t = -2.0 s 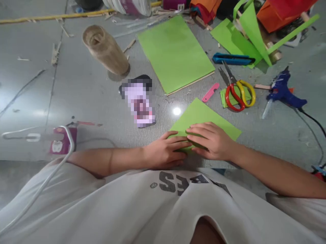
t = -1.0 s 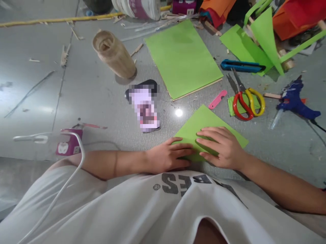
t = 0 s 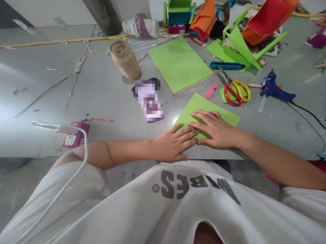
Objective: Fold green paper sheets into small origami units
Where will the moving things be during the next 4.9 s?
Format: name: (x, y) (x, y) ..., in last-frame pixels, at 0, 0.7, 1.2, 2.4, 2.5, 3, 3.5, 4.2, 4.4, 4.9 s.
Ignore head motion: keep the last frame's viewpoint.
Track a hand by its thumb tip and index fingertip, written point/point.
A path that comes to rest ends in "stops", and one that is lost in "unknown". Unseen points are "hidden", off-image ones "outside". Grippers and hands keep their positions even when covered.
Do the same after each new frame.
folded green paper sheet: (203, 117) (204, 118) (196, 128) stops
smartphone: (151, 102) (151, 102) (151, 102) (159, 99) (159, 98) (159, 100) (159, 100) (159, 100) (159, 101) (156, 101)
left hand: (189, 158)/(197, 141) (185, 167)/(198, 145) (160, 114)/(156, 104) (168, 109)/(161, 97) (170, 109)/(162, 97) (143, 87)/(145, 88) (144, 90)/(143, 89) (140, 97)/(142, 85) (138, 94)/(145, 85) (141, 89)/(146, 83)
right hand: (195, 139)/(186, 124) (208, 135)/(192, 128) (209, 133)/(193, 129) (205, 141)/(186, 136) (205, 141)/(185, 136) (205, 140)/(186, 134) (206, 139)/(186, 133) (171, 107)/(172, 107) (157, 96)/(162, 87) (149, 118)/(154, 86)

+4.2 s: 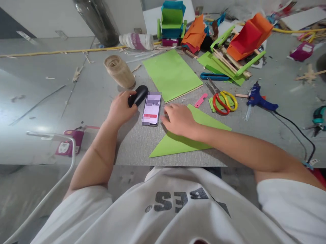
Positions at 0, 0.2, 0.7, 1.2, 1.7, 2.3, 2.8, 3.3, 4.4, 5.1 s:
folded green paper sheet: (190, 134) (190, 134) (190, 134) (190, 134) (190, 134) (190, 134) (190, 134) (193, 133) (187, 150) (189, 113)
smartphone: (152, 109) (152, 110) (149, 110) (145, 111) (145, 112) (145, 109) (147, 108) stops
black oval case: (138, 96) (141, 94) (140, 90) (138, 90) (139, 90) (144, 94) (144, 99) stops
left hand: (134, 105)/(136, 94) (133, 103)/(139, 94) (135, 98)/(140, 92) (132, 100)/(138, 97) (132, 98)/(137, 97) (135, 99)/(134, 94) (136, 105)/(137, 88) (176, 170)/(183, 159) (179, 172)/(174, 146) (173, 118)/(166, 113)
right hand: (163, 116)/(165, 115) (150, 105)/(155, 96) (142, 125)/(148, 96) (145, 128)/(143, 96) (144, 130)/(143, 98) (143, 127)/(142, 94) (145, 125)/(145, 94) unknown

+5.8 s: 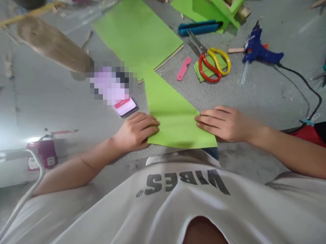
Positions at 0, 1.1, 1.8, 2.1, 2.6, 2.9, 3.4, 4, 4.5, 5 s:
folded green paper sheet: (173, 119) (171, 106) (172, 111) (170, 109) (175, 131) (175, 146) (184, 118) (185, 117) (188, 92) (191, 136)
left hand: (154, 134)/(160, 134) (150, 116)/(147, 101) (152, 123)/(154, 122) (158, 127)/(156, 129) (164, 154)/(164, 150) (148, 160)/(157, 166) (165, 137)/(172, 130) (172, 126)/(174, 129) (170, 131)/(161, 108) (158, 132)/(163, 127)
right hand: (207, 127)/(196, 128) (208, 111)/(212, 118) (175, 143)/(166, 128) (176, 142)/(165, 129) (199, 145)/(193, 139) (206, 165)/(207, 165) (193, 122)/(201, 124) (180, 121)/(183, 107) (181, 147)/(179, 144) (179, 125)/(170, 104)

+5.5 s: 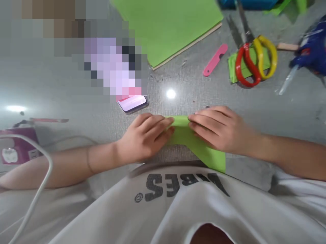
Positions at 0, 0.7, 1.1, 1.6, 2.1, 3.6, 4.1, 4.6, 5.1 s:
left hand: (162, 132)/(174, 133) (165, 140)/(177, 140) (170, 147)/(179, 147) (172, 150)/(178, 142) (173, 148)/(177, 141) (172, 142)/(176, 132) (169, 144)/(175, 134) (167, 145)/(178, 135) (167, 141)/(175, 133)
right hand: (195, 128)/(189, 129) (195, 138)/(185, 130) (192, 140)/(183, 131) (193, 140)/(183, 131) (192, 138)/(182, 129) (196, 131)/(185, 126) (200, 128)/(189, 125) (204, 127)/(200, 127) (212, 131)/(203, 126)

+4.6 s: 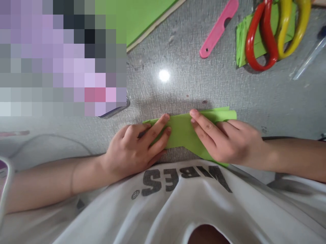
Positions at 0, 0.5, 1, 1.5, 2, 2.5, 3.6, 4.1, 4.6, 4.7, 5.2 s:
folded green paper sheet: (186, 132) (189, 132) (190, 131) (188, 127) (190, 138) (233, 184) (224, 165) (222, 187) (202, 199) (189, 171) (170, 123)
left hand: (160, 144)/(171, 134) (159, 142)/(168, 133) (160, 144)/(168, 130) (158, 154)/(149, 129) (201, 155)/(183, 127) (206, 161)/(208, 139) (228, 207)/(190, 153) (213, 209)/(176, 161) (177, 237)/outside (179, 207)/(181, 220) (180, 144)/(179, 138)
right hand: (200, 125)/(195, 124) (209, 127)/(199, 121) (210, 126)/(212, 110) (212, 120)/(213, 100) (207, 136)/(221, 136) (235, 235)/(242, 228) (264, 150)/(318, 126) (299, 209)/(276, 161) (253, 173)/(242, 165) (238, 136)/(220, 135) (195, 66)/(175, 64)

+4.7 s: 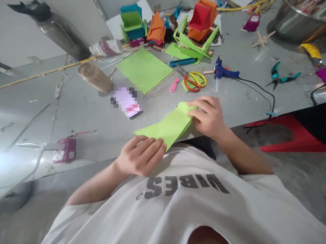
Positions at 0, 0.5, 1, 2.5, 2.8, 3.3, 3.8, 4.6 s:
folded green paper sheet: (167, 129) (161, 118) (159, 117) (160, 122) stops
small pink paper knife: (175, 85) (175, 85) (173, 92) (166, 98) (166, 97) (167, 88) (167, 102) (172, 119)
left hand: (163, 150)/(163, 156) (169, 131)/(169, 131) (166, 129)/(169, 118) (164, 127)/(173, 121) (164, 127)/(173, 121) (164, 127)/(172, 122) (165, 128)/(163, 113) (165, 128)/(165, 111)
right hand: (191, 111)/(186, 116) (169, 95)/(163, 98) (171, 89)/(171, 94) (162, 99)/(166, 101) (163, 97)/(162, 100) (164, 88)/(166, 92) (166, 102)/(167, 105) (171, 120)/(176, 122)

